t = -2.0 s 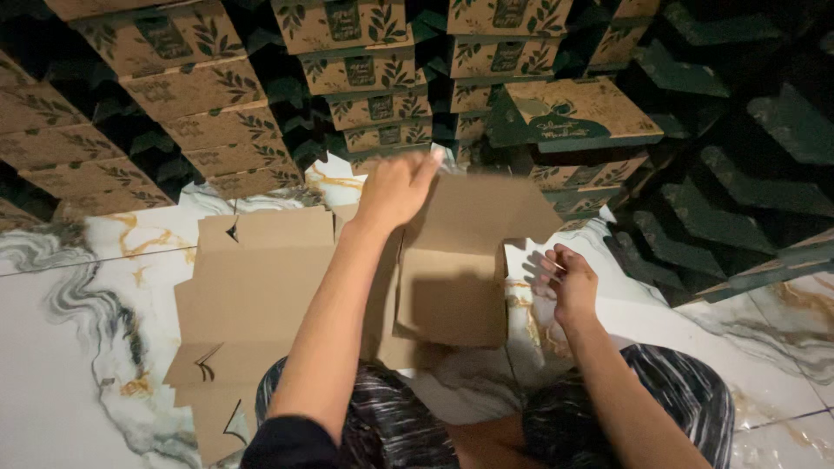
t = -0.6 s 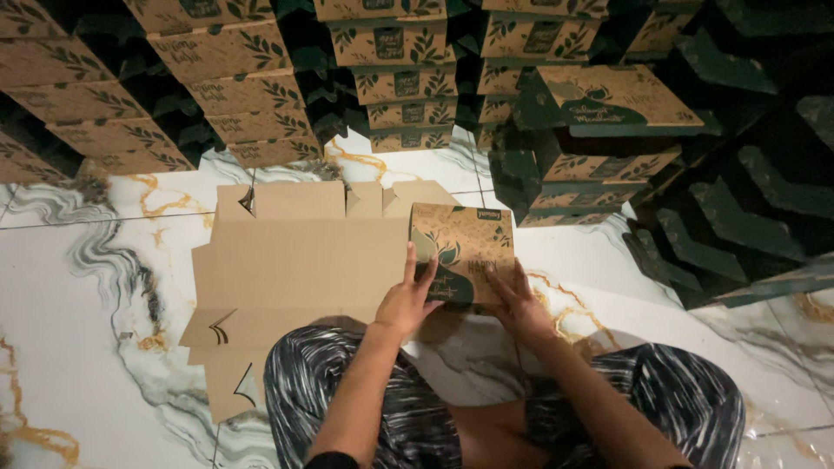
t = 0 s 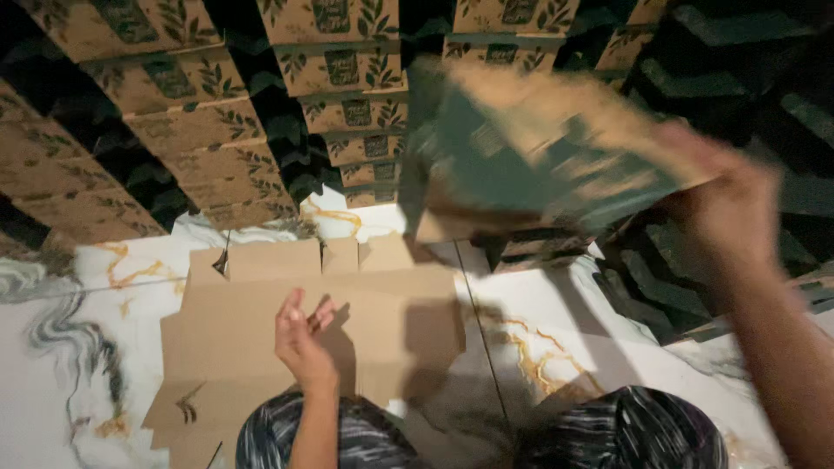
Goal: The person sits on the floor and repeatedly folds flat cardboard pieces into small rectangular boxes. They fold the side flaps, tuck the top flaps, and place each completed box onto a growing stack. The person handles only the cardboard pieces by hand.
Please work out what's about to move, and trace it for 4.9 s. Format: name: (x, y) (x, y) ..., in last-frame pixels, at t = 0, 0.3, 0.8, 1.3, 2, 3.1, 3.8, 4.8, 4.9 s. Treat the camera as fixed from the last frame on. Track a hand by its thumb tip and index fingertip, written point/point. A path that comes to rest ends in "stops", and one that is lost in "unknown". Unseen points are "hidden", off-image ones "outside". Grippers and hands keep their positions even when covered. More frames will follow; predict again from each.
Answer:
leaf-printed folding cardboard box: (541, 163) (640, 83) (582, 146) (595, 144) (567, 144) (570, 145) (569, 136) stops
leaf-printed folding cardboard box: (313, 332) (313, 332) (313, 332) (313, 332) (313, 332) (313, 332) (313, 332) (351, 311) (359, 310)
left hand: (293, 309)/(295, 291) (301, 312)/(314, 299) (320, 310)/(339, 302) (335, 307)/(356, 301) (353, 307)/(370, 301) (383, 313)/(393, 308) (366, 313)/(382, 318) (343, 301)/(351, 301) (311, 285)/(327, 288)
right hand: (679, 167)/(669, 150) (739, 133)/(725, 97) (661, 171)/(638, 124) (692, 183)/(666, 112) (618, 185)/(612, 171) (618, 131)/(638, 140) (455, 267)/(454, 257) (485, 282)/(471, 264) (513, 317)/(491, 301)

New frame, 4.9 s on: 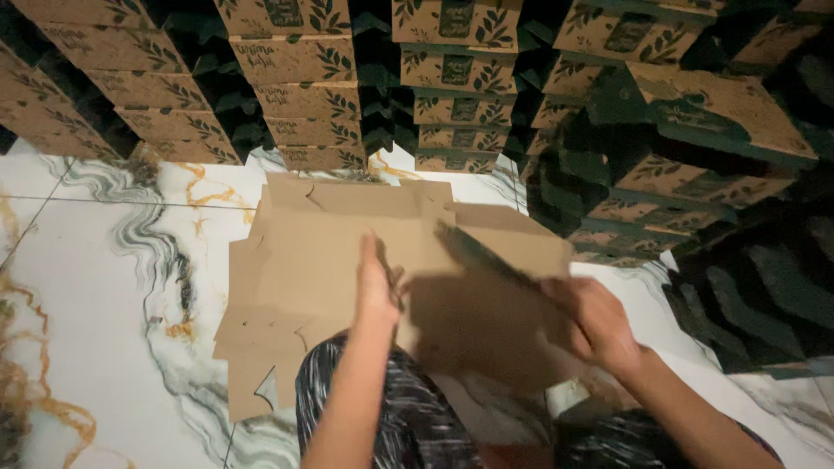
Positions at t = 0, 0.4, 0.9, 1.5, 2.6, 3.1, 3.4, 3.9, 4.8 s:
leaf-printed folding cardboard box: (417, 274) (443, 299) (395, 270) (424, 284) (417, 290) (430, 308) (446, 291) (433, 264) (442, 284)
left hand: (368, 240)/(379, 245) (374, 225)/(379, 228) (386, 257)/(378, 274) (464, 283)/(471, 271) (532, 326)/(527, 292) (515, 310)/(511, 284) (505, 299)/(510, 282) (498, 281)/(491, 258) (467, 266)/(468, 255)
right hand: (570, 312)/(551, 292) (599, 388)/(577, 349) (571, 275)/(550, 237) (573, 312)/(547, 281) (483, 381)/(512, 337) (540, 332)/(538, 296) (536, 303)/(540, 264) (593, 263)/(627, 206) (533, 328)/(531, 293)

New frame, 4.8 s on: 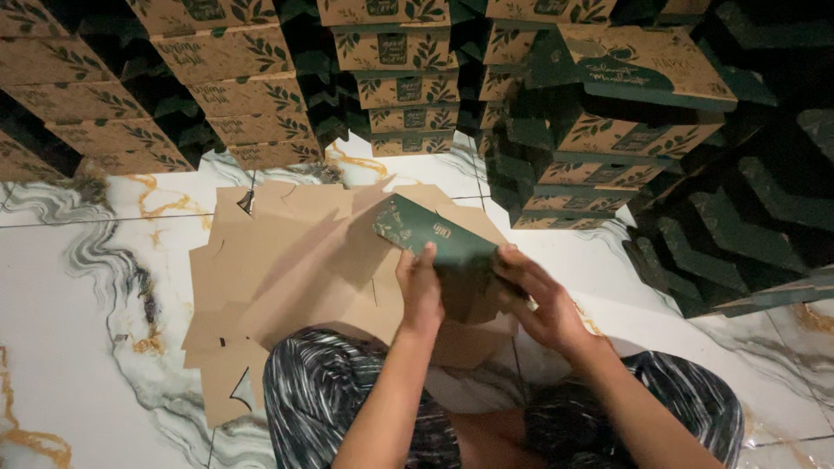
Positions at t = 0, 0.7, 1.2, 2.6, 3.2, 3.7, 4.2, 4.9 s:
leaf-printed folding cardboard box: (410, 267) (416, 270) (416, 272) (421, 284) (415, 289) (462, 282) (459, 273) (471, 264)
left hand: (434, 246)/(435, 236) (459, 256)/(466, 256) (460, 261)/(467, 258) (469, 304)/(452, 273) (482, 273)/(463, 240) (503, 206)/(482, 195) (448, 304)/(420, 261) (425, 313)/(438, 260)
right hand: (502, 299)/(496, 265) (502, 281)/(489, 257) (501, 288)/(492, 267) (500, 257)/(496, 235) (491, 234)/(491, 220) (505, 258)/(497, 247) (524, 275)/(536, 259) (498, 328)/(499, 269)

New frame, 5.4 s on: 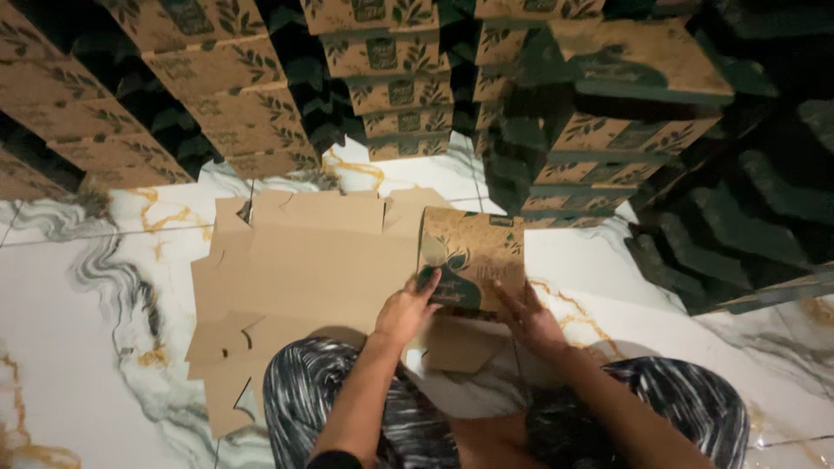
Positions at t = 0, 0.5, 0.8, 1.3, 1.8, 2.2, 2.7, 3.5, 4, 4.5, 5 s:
leaf-printed folding cardboard box: (470, 263) (589, 65) (644, 42) (637, 44) (673, 41) stops
leaf-printed folding cardboard box: (326, 274) (326, 274) (326, 274) (326, 274) (326, 274) (326, 274) (359, 277) (422, 260) (424, 243) (405, 288) (416, 280)
left hand: (436, 308)/(439, 271) (483, 214)/(478, 141) (618, 83)/(607, 25) (487, 143)/(486, 146) (507, 203)/(505, 230) (479, 217)/(486, 227) (344, 269)/(369, 266) (325, 210)/(332, 207) (430, 249)/(426, 233) (495, 280)/(514, 278) (514, 279)/(514, 262)
right hand: (498, 312)/(492, 277) (656, 191)/(658, 148) (698, 83)/(708, 36) (708, 97)/(730, 39) (778, 120)/outside (740, 190)/(739, 175) (484, 269)/(518, 245) (615, 323)/(581, 302) (543, 279)/(528, 267) (582, 285)/(551, 260) (533, 281)/(520, 255)

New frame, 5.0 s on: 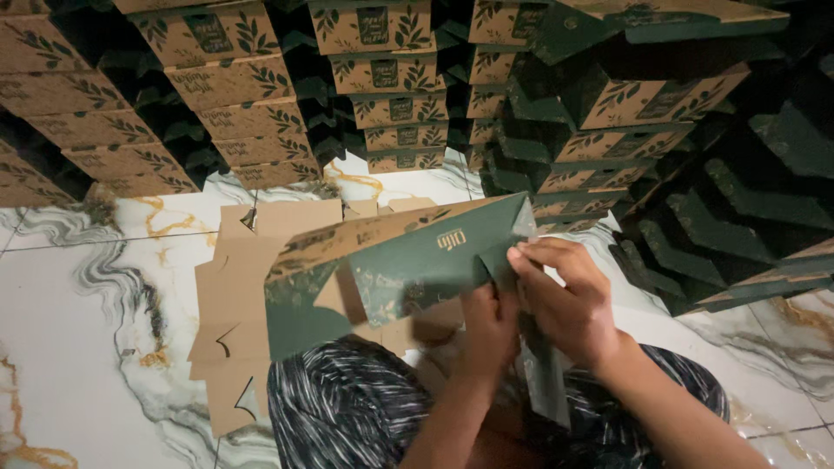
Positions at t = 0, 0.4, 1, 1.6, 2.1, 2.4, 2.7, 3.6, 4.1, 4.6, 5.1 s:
leaf-printed folding cardboard box: (417, 274) (384, 279) (437, 269) (419, 268) (393, 254) (407, 266) (407, 271) (424, 279) (409, 292) (412, 278) (447, 310)
left hand: (506, 279)/(507, 264) (509, 305)/(509, 296) (499, 287)/(495, 284) (481, 274)/(481, 286) (472, 276)/(470, 268) (461, 328)/(469, 307) (427, 259)/(449, 256) (482, 284)/(488, 278) (499, 292)/(493, 275) (499, 269)/(492, 257) (447, 350)/(436, 340)
right hand: (524, 279)/(512, 254) (458, 365)/(447, 300) (506, 293)/(495, 260) (509, 268)/(505, 258) (538, 233)/(555, 180) (463, 319)/(458, 266) (496, 333)/(480, 287) (503, 299)/(500, 274) (440, 292)/(445, 232) (504, 231)/(503, 224) (507, 270)/(504, 254)

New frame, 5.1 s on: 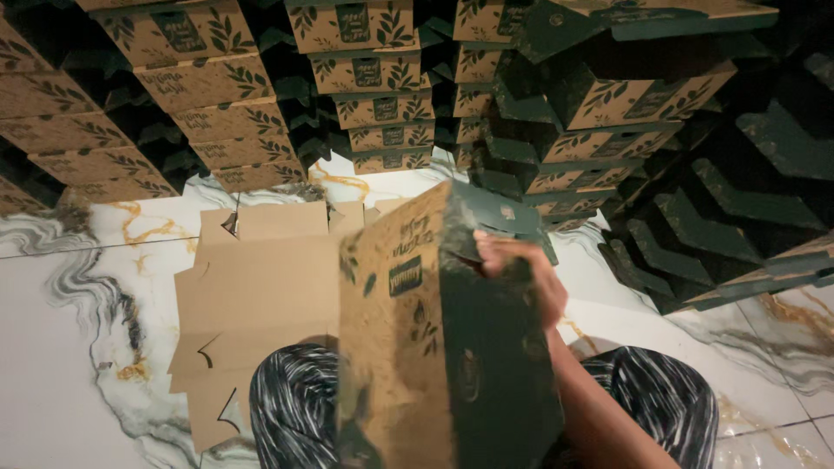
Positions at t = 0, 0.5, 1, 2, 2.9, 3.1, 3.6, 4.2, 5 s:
leaf-printed folding cardboard box: (437, 313) (433, 278) (451, 287) (447, 285) (453, 283) (453, 281) (453, 279) (450, 276) outside
left hand: (438, 352)/(427, 341) (470, 262)/(440, 222) (458, 226)/(439, 229) (437, 346)/(425, 274) (438, 343)/(429, 283) (440, 335)/(433, 281) (423, 326)/(438, 292) (423, 285)/(403, 264) (348, 216)/(355, 202)
right hand: (495, 275)/(492, 258) (507, 239)/(496, 235) (511, 264)/(494, 264) (484, 289)/(483, 256) (494, 337)/(471, 288) (481, 345)/(473, 288) (487, 333)/(468, 292) (490, 284)/(494, 278) outside

